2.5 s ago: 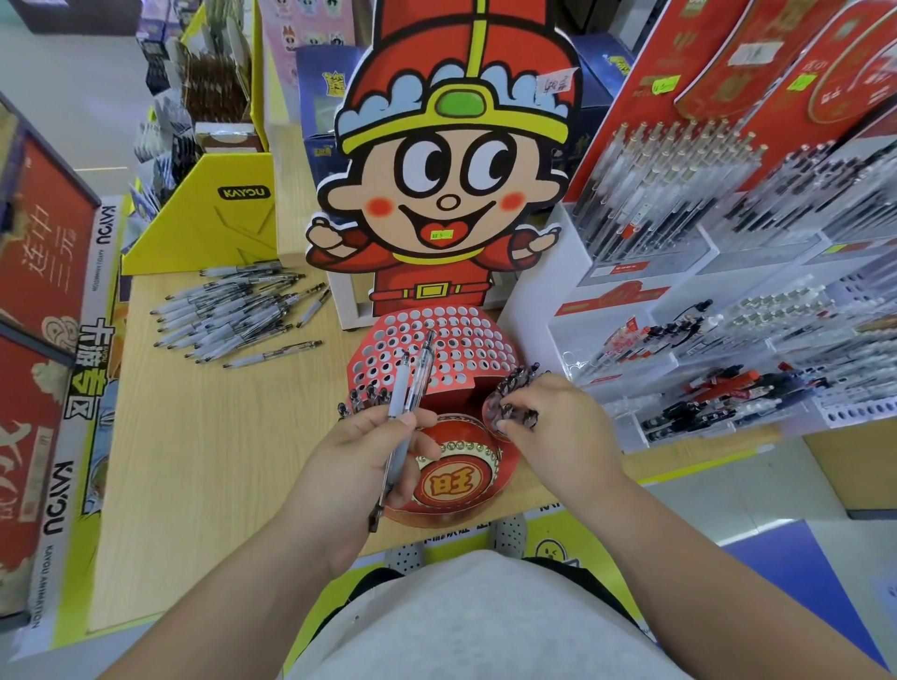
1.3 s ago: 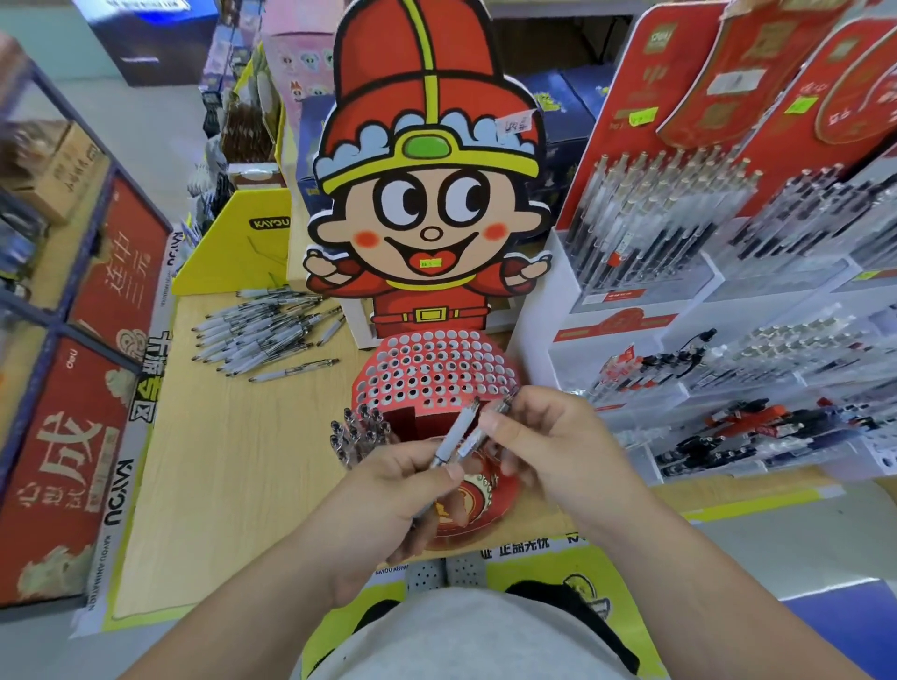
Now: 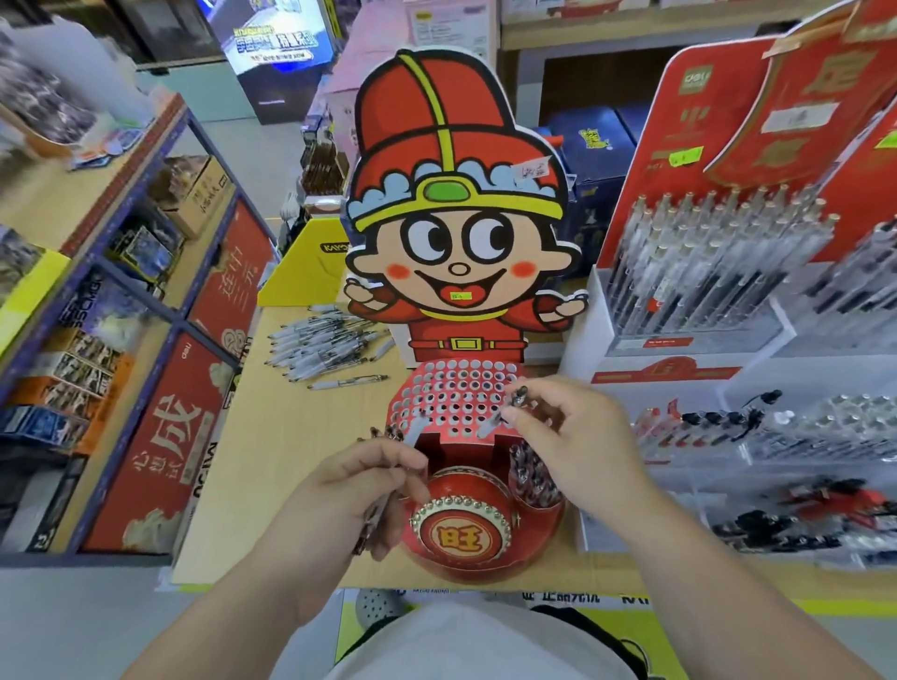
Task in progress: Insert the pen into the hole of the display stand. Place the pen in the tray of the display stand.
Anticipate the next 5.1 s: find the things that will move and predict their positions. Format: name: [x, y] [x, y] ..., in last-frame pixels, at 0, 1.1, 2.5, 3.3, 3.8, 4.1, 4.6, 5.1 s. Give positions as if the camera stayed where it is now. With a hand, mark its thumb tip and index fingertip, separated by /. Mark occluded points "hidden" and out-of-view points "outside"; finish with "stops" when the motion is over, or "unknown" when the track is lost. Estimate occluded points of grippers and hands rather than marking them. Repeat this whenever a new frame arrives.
clear gel pen with grey grip: [505, 412] [486, 405] [479, 403] [475, 406] [447, 412] [447, 412] [447, 412] hidden
clear gel pen with grey grip: [394, 477] [428, 406] [458, 400] [449, 405] [431, 407] [421, 408] [403, 409] hidden
left hand: [392, 476]/[425, 474] [427, 396]/[433, 382] [462, 413]/[455, 398] [457, 418]/[449, 410] [419, 411]/[411, 379] [283, 388]/[276, 355] [214, 408]/[224, 367] [271, 378]/[284, 345]
right hand: [507, 408]/[505, 390] [483, 412]/[485, 376] [475, 417]/[482, 404] [474, 418]/[480, 401] [474, 394]/[483, 363] [349, 371]/[370, 352] [240, 418]/[274, 406] [299, 401]/[336, 399]

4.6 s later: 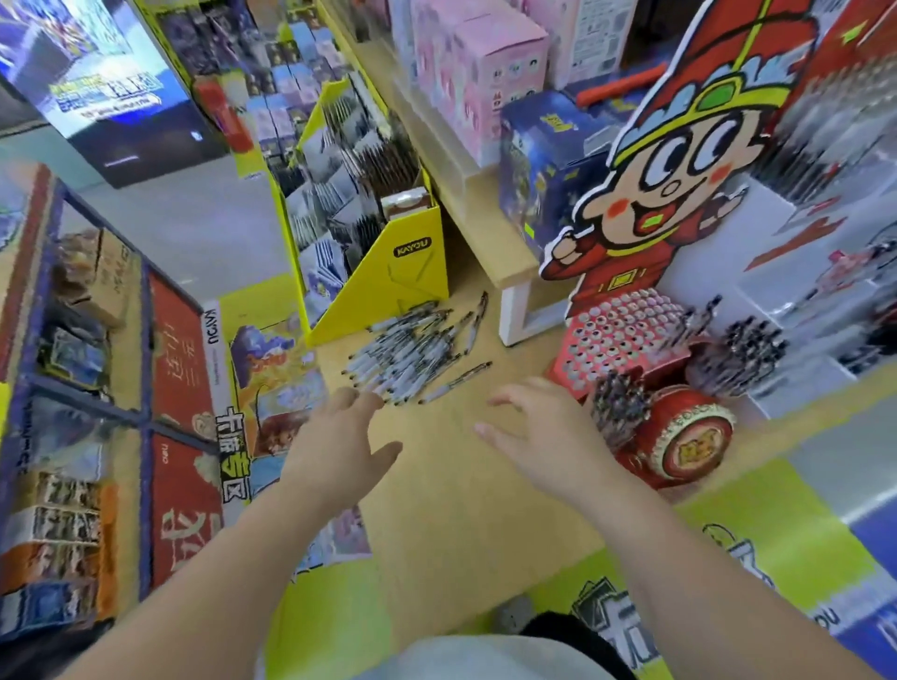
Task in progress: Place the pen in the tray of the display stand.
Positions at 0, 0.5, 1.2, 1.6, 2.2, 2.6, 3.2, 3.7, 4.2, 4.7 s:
bunch of clear gel pens: [413, 359] [413, 359] [425, 366] [430, 373] [443, 378] [447, 374] [431, 369] [423, 385] [430, 396] [437, 408]
left hand: [402, 438]/[379, 397] [410, 397]/[396, 364] [431, 353]/[423, 335] [445, 358]/[424, 347] [451, 363]/[447, 360] [459, 360]/[464, 349] [447, 356]/[454, 351] [435, 379]/[446, 372] [434, 399]/[450, 364] [448, 396]/[463, 379]
right hand: [475, 422]/[487, 401] [456, 405]/[477, 394] [438, 373]/[464, 379] [443, 373]/[460, 377] [452, 374]/[454, 367] [455, 371]/[454, 363] [444, 367]/[442, 356] [440, 371]/[432, 370] [439, 388]/[439, 394] [448, 395]/[455, 397]

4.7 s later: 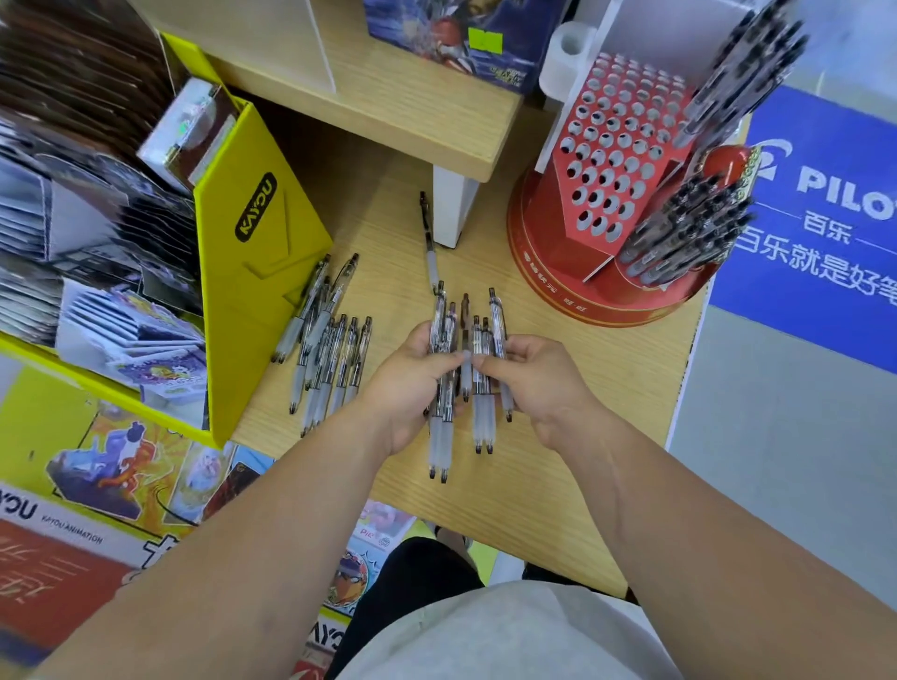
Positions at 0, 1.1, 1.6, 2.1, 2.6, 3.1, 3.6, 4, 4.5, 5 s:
bunch of clear gel pens: [462, 379] [443, 386] [467, 393] [550, 420] [784, 436] outside outside outside outside [887, 149]
left hand: [466, 357]/[457, 323] [440, 380]/[425, 353] [468, 376]/[464, 356] [563, 415]/[541, 368] [804, 405]/[779, 371] outside outside outside outside/[765, 37] outside/[789, 132]
right hand: [467, 357]/[474, 352] [456, 373]/[462, 361] [470, 399]/[471, 390] [567, 405]/[579, 407] [792, 384]/[798, 399] outside outside outside outside outside

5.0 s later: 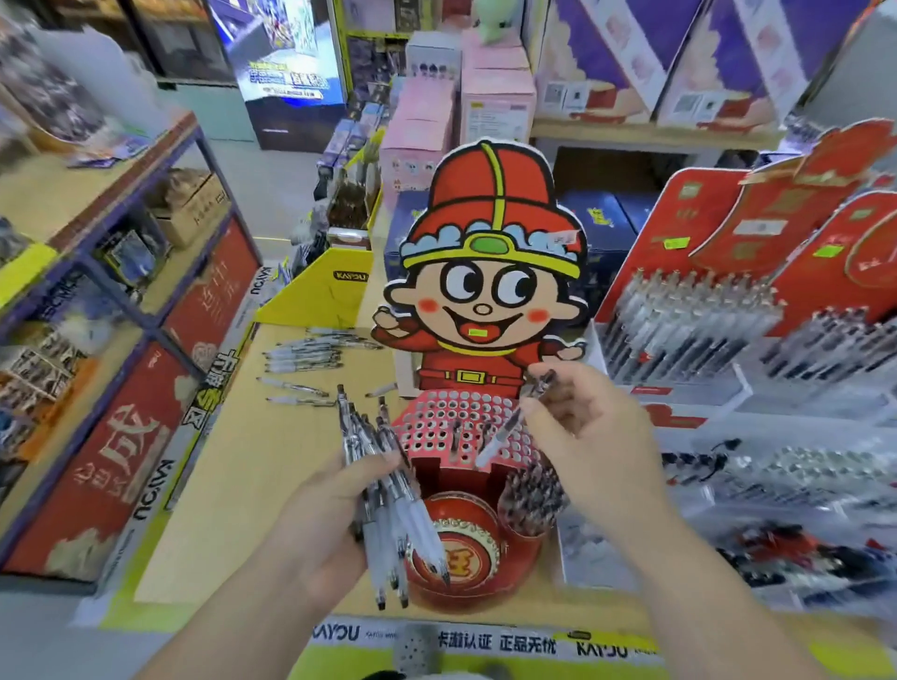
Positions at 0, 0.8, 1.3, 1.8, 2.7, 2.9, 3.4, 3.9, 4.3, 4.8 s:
bunch of clear gel pens: [385, 494] [366, 460] [372, 453] [387, 462] [391, 446] [388, 441] [387, 442] [393, 446] [387, 447] [394, 454]
clear gel pen with grey grip: [513, 421] [467, 420] [464, 435] [458, 438] hidden hidden hidden hidden hidden hidden
clear gel pen with grey grip: hidden hidden hidden hidden [526, 412] [523, 401] [506, 418] [496, 429] stops
left hand: [402, 465]/[401, 451] [383, 429]/[376, 414] [392, 424]/[385, 405] [407, 432]/[413, 413] [428, 422]/[418, 405] [422, 414]/[416, 401] [418, 414]/[411, 406] [421, 418]/[419, 408] [415, 418]/[413, 406] [420, 427]/[420, 413]
right hand: [522, 401]/[524, 373] [473, 412]/[469, 391] [467, 440]/[463, 416] [464, 422]/[467, 391] [548, 366]/[554, 349] [545, 380]/[552, 367] [509, 406]/[521, 393] [495, 424]/[504, 418] [493, 428]/[501, 418] [516, 433]/[506, 408]

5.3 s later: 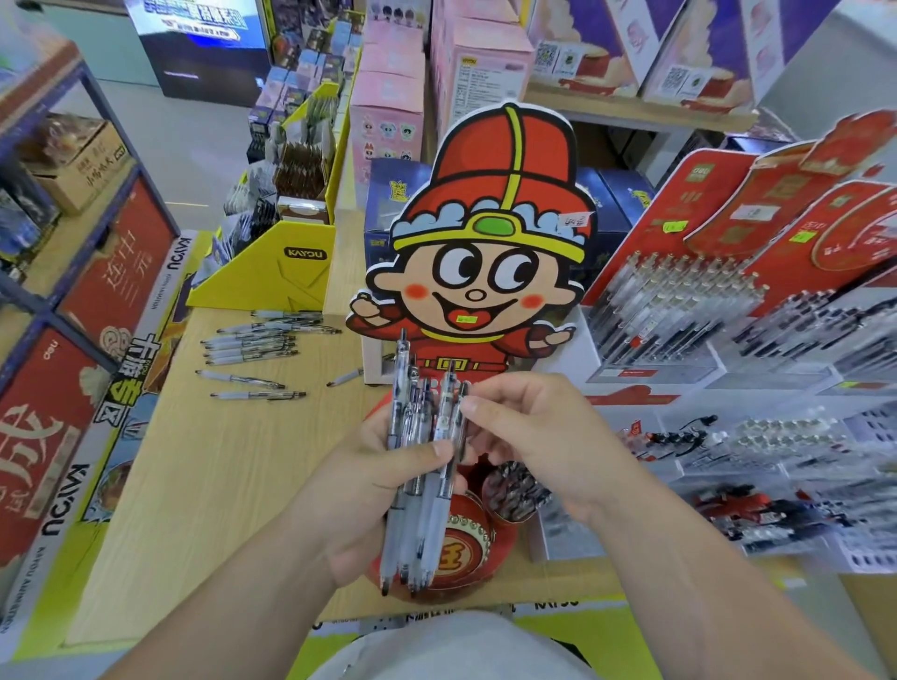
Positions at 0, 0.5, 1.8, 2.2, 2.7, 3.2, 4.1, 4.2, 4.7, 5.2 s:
bunch of clear gel pens: [418, 470] [410, 466] [375, 453] [373, 456] [372, 460] [375, 457] [381, 468] [381, 469] [386, 479] [374, 472]
clear gel pen with grey grip: [444, 477] [449, 476] [485, 407] [481, 408] [475, 421] [479, 420] [479, 422] [478, 422] hidden hidden
clear gel pen with grey grip: hidden hidden hidden hidden hidden hidden hidden hidden [425, 471] [428, 444]
left hand: [457, 451]/[461, 415] [454, 472]/[458, 419] [398, 418]/[397, 412] [395, 420]/[393, 412] [392, 424]/[393, 415] [399, 427]/[398, 416] [406, 439]/[404, 423] [407, 441]/[406, 423] [451, 463]/[436, 421] [429, 438]/[418, 424]
right hand: [463, 402]/[458, 402] [475, 417]/[464, 410] [491, 390]/[489, 376] [482, 396]/[481, 385] [475, 405]/[476, 402] [490, 411]/[479, 394] [488, 416]/[478, 399] [488, 418]/[479, 399] [451, 384]/[455, 381] [468, 374]/[466, 359]

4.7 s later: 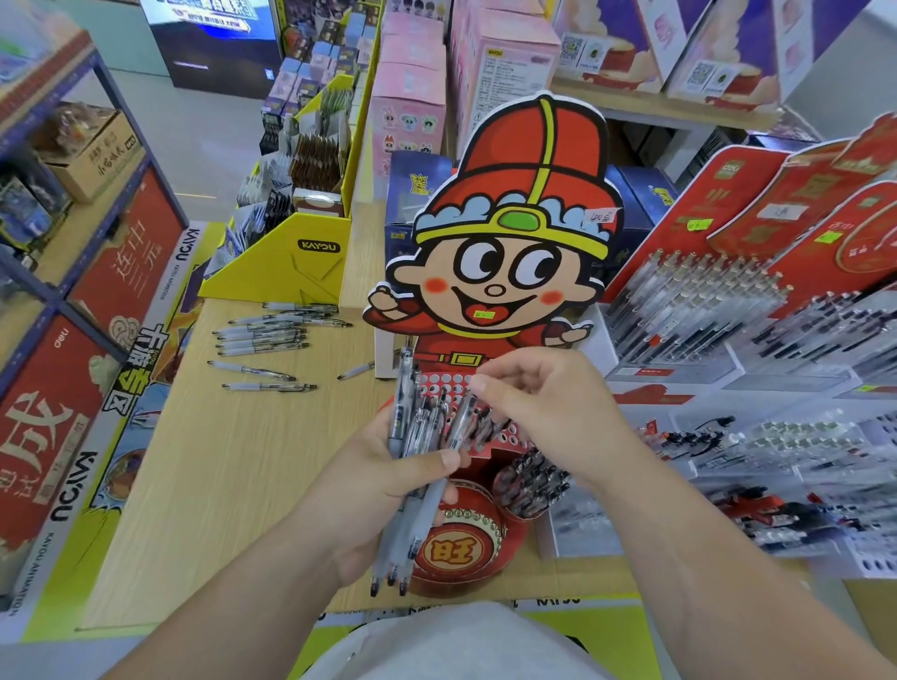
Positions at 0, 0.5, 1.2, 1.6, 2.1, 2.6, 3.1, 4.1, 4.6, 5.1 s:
bunch of clear gel pens: [406, 472] [394, 465] [383, 457] [373, 453] [373, 451] [373, 453] [378, 452] [392, 459] [402, 459] [351, 448]
clear gel pen with grey grip: [446, 465] [448, 438] [486, 356] [474, 395] [473, 397] [470, 407] [470, 416] [472, 419] hidden hidden
clear gel pen with grey grip: hidden hidden hidden hidden hidden hidden hidden hidden [434, 462] [477, 345]
left hand: [471, 457]/[456, 415] [450, 432]/[439, 418] [409, 421]/[411, 419] [396, 421]/[399, 411] [397, 420]/[398, 411] [395, 419]/[398, 410] [400, 420]/[406, 409] [427, 443]/[429, 426] [454, 441]/[459, 408] [383, 412]/[373, 410]
right hand: [471, 378]/[474, 376] [488, 369]/[485, 354] [524, 320]/[525, 298] [492, 371]/[482, 345] [490, 382]/[478, 360] [485, 392]/[473, 376] [483, 399]/[469, 388] [491, 395]/[466, 374] [467, 399]/[458, 389] [517, 323]/[514, 311]

